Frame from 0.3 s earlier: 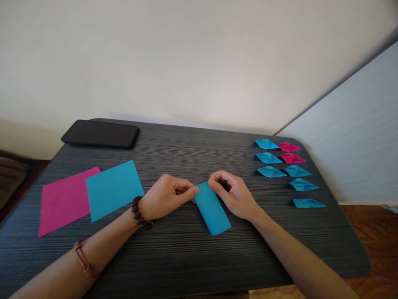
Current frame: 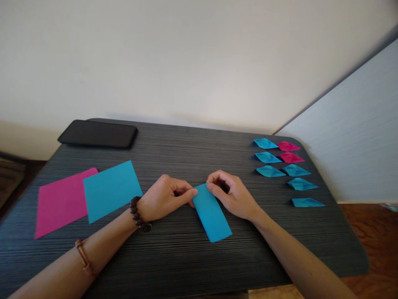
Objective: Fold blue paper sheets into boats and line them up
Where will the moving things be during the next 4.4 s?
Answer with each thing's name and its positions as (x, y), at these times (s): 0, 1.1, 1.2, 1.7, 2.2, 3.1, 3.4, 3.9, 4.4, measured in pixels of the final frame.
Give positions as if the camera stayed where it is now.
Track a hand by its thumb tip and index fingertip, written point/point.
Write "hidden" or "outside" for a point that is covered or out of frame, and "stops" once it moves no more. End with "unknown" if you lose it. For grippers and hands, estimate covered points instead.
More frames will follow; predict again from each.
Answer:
folded blue paper sheet: (211, 213) (198, 233) (198, 225) (196, 239) (206, 206) (204, 182) (203, 181) (201, 184) (199, 182)
left hand: (199, 192)/(195, 204) (199, 200)/(188, 209) (198, 197)/(185, 208) (199, 205)/(186, 215) (199, 207)/(185, 218) (196, 187)/(194, 182) (195, 182)/(193, 179) (191, 180)/(191, 187) (187, 175)/(188, 174)
right hand: (208, 186)/(207, 188) (203, 200)/(202, 205) (204, 195)/(203, 201) (200, 201)/(201, 206) (214, 177)/(215, 185) (218, 169)/(218, 177) (218, 170)/(219, 180) (215, 175)/(214, 177) (213, 175)/(212, 180)

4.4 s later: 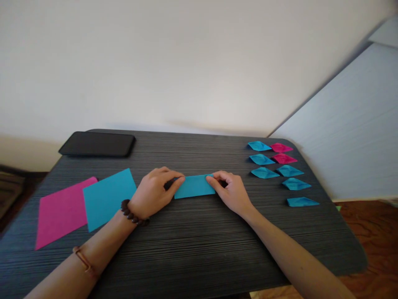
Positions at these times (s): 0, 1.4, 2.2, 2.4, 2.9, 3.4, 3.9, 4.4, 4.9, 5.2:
left hand: (184, 180)/(185, 179) (187, 193)/(196, 184) stops
right hand: (209, 179)/(208, 184) (209, 195)/(197, 188) (208, 196)/(198, 188) (209, 196)/(197, 188) (209, 197)/(197, 188) (210, 194)/(201, 184) (210, 195)/(198, 187) (209, 193)/(199, 180) (209, 193)/(199, 177) (210, 196)/(197, 186)

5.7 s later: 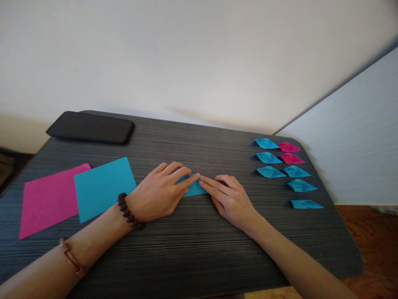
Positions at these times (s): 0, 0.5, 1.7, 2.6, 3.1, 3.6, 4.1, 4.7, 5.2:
folded blue paper sheet: (195, 186) (195, 186) (193, 187) (196, 186) (196, 190) (204, 180) (202, 175) stops
left hand: (188, 189)/(201, 177) (189, 189)/(200, 179) (188, 190)/(199, 179) (185, 189)/(200, 178) (194, 193)/(196, 179) (189, 190)/(197, 177) (192, 193)/(198, 184) (197, 193)/(199, 185) (196, 194)/(200, 184)
right hand: (211, 194)/(199, 183) (211, 193)/(199, 184) (209, 196)/(198, 187) (218, 202)/(206, 193) (216, 195)/(208, 182) (210, 195)/(205, 176) (212, 191)/(208, 189) (211, 188)/(208, 186) (210, 192)/(208, 191)

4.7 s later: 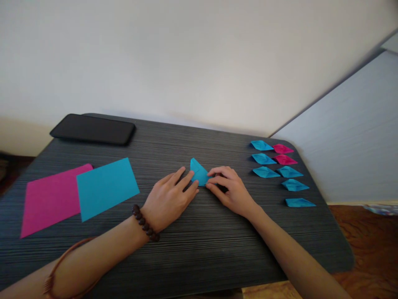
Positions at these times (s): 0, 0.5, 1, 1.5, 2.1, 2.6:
left hand: (196, 192)/(197, 185) (195, 193)/(198, 183) (189, 197)/(201, 183) (189, 199)/(201, 186) unknown
right hand: (209, 187)/(207, 186) (209, 191)/(206, 190) (209, 180)/(214, 181) (208, 178)/(215, 180) (208, 179)/(215, 179) (209, 180)/(210, 177)

